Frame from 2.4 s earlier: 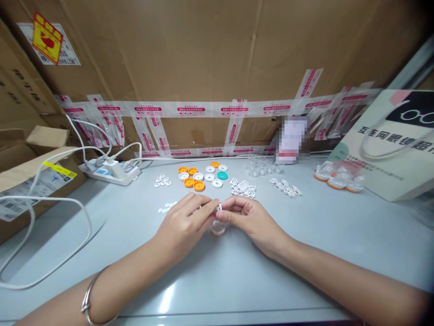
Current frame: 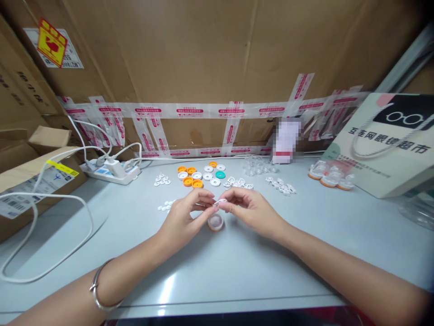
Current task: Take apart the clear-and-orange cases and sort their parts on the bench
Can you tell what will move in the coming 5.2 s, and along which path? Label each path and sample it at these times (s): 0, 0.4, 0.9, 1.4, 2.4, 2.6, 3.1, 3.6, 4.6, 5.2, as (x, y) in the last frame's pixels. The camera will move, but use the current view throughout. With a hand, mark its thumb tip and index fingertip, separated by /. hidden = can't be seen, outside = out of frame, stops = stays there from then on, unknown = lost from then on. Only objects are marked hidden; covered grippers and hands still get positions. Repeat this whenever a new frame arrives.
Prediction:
orange case lid: (216, 226) hidden hidden hidden (215, 217) stops
white round insert disc: (215, 221) (215, 220) (215, 221) (217, 219) (222, 201) (217, 195) (203, 190) stops
white lens holder stem: (220, 202) (279, 180) hidden hidden hidden hidden hidden hidden hidden hidden
small white gear: hidden hidden hidden hidden (214, 220) (213, 222) (213, 220) hidden hidden (180, 206)
left hand: (216, 211)/(214, 200) (220, 232)/(218, 213) (218, 231)/(216, 220) (222, 230)/(216, 218) (216, 224)/(217, 216) (214, 225)/(219, 217) (213, 224)/(218, 214) (214, 218)/(212, 214) (207, 217)/(203, 223) (179, 205)/(180, 208)
right hand: (221, 201)/(219, 203) (276, 179)/(280, 184) (275, 171)/(282, 176) (212, 230)/(219, 218) (223, 206)/(219, 199) (219, 200)/(215, 191) (201, 194)/(207, 189) (221, 224)/(208, 210) (215, 221)/(219, 218) (212, 226)/(219, 219)

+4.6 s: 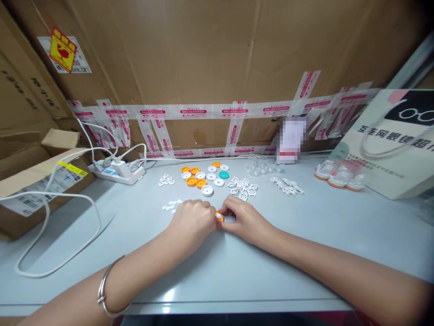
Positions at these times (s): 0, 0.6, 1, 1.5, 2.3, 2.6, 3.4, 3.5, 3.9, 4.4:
small white gear: (219, 216) (220, 217) (219, 216) (217, 217) (219, 218) (218, 204) (176, 204) (176, 204) hidden hidden
left hand: (211, 217)/(207, 223) (183, 205)/(184, 208) (195, 212)/(196, 211) (218, 225)/(215, 217) (220, 227)/(219, 219) (217, 213)/(216, 206) (174, 203)/(173, 206) (176, 203)/(175, 206) (187, 198)/(186, 198) (214, 216)/(212, 218)
right hand: (219, 221)/(223, 218) (216, 226)/(223, 219) (215, 227)/(222, 218) (218, 218)/(217, 218) (222, 217)/(221, 217) (218, 204)/(221, 204) (221, 224)/(218, 209) (221, 226)/(218, 210) (221, 227)/(216, 215) (218, 226)/(217, 219)

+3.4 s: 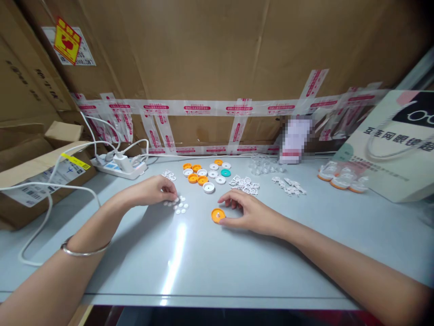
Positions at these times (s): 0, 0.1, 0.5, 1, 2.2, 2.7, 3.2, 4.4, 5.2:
orange case lid: (218, 216) (218, 216) (218, 215) (219, 216) (216, 214) (217, 215) (216, 215) (222, 169) (221, 170)
white round insert disc: (209, 187) (209, 187) (209, 187) (209, 187) (209, 187) (209, 187) (209, 187) (204, 182) (194, 171)
left hand: (176, 199)/(175, 202) (178, 199)/(177, 201) (189, 194)/(188, 194) (216, 213)/(213, 215) (163, 181)/(164, 182) (165, 181)/(166, 182) (176, 179)/(176, 183) (202, 185)/(200, 187) (217, 211)/(220, 214)
right hand: (222, 221)/(220, 205) (223, 222)/(220, 207) (223, 224)/(217, 212) (219, 223)/(219, 216) (220, 221)/(218, 214) (220, 221)/(219, 214) (220, 221)/(218, 215) (222, 172)/(224, 168) (292, 151)/(289, 149)

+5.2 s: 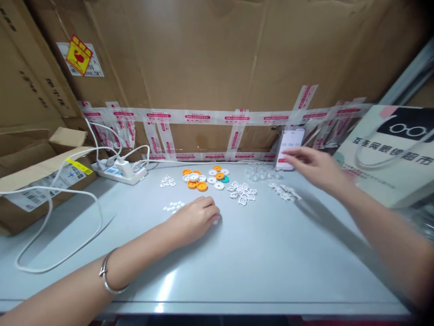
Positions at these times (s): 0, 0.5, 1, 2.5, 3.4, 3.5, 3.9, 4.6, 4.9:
orange case lid with white insert: (350, 193) (351, 192) hidden (222, 212) (213, 225) (213, 227) (218, 223) (218, 229) (218, 229)
clear case cup: hidden (356, 184) hidden (222, 209) (216, 219) (217, 220) (224, 218) (271, 170) (248, 167)
white lens holder stem: hidden hidden hidden (222, 209) (215, 220) (216, 221) (222, 219) (219, 222) (218, 221)
left hand: (216, 217)/(218, 219) (220, 222)/(220, 227) (196, 198)/(204, 202) (199, 200)/(207, 189) (222, 239)/(210, 222) (222, 242)/(209, 226) (223, 237)/(211, 233) (223, 240)/(222, 225) (222, 239)/(222, 224)
right hand: (286, 159)/(283, 157) (342, 190)/(353, 182) unknown

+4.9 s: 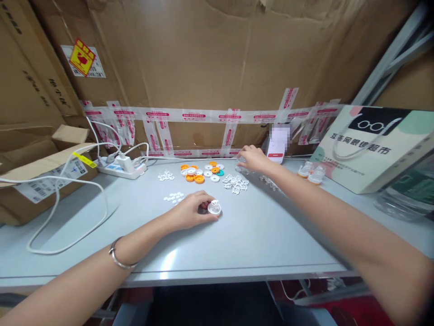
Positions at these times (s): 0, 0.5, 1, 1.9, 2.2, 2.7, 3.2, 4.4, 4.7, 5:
white lens holder stem: (215, 204) (214, 204) (218, 190) (220, 174) (219, 177) (216, 187) (217, 192) (214, 186) (214, 186) (209, 181)
white lens basket flap: hidden hidden hidden (221, 174) (221, 177) (217, 187) (218, 192) (215, 186) (215, 186) (231, 174)
left hand: (218, 217)/(218, 207) (219, 217)/(217, 208) (218, 219)/(216, 212) (217, 180)/(222, 175) (212, 185)/(224, 172) (213, 190)/(221, 184) (210, 194)/(220, 189) (213, 190)/(217, 187) (213, 190)/(216, 184) (211, 185)/(214, 186)
right hand: (238, 165)/(238, 159) (217, 195)/(217, 188) (211, 200)/(212, 203) (221, 179)/(213, 183) (219, 185)/(212, 190) (221, 186)/(212, 187) (218, 191)/(210, 188) (215, 184)/(212, 187) (216, 185)/(218, 188) (229, 173)/(228, 175)

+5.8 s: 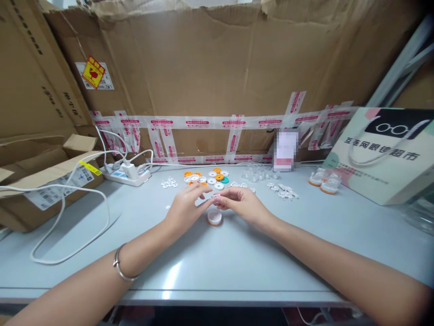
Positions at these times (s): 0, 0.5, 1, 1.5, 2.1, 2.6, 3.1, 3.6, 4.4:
white lens holder stem: (215, 197) (218, 199) (218, 199) (219, 202) (220, 204) (217, 199) (219, 204) (220, 204) (216, 199)
left hand: (216, 200)/(216, 194) (217, 204)/(219, 199) (215, 202)/(221, 195) (214, 204)/(220, 199) (215, 208)/(219, 202) (215, 201)/(217, 197) (214, 202)/(215, 203) (217, 210)/(221, 204) (216, 204)/(217, 196)
right hand: (215, 199)/(213, 199) (218, 195)/(213, 198) (220, 194)/(215, 196) (220, 199)/(215, 201) (219, 203)/(213, 201) (221, 201)/(213, 196) (223, 204)/(213, 198) (219, 199)/(217, 202) (217, 196)/(221, 200)

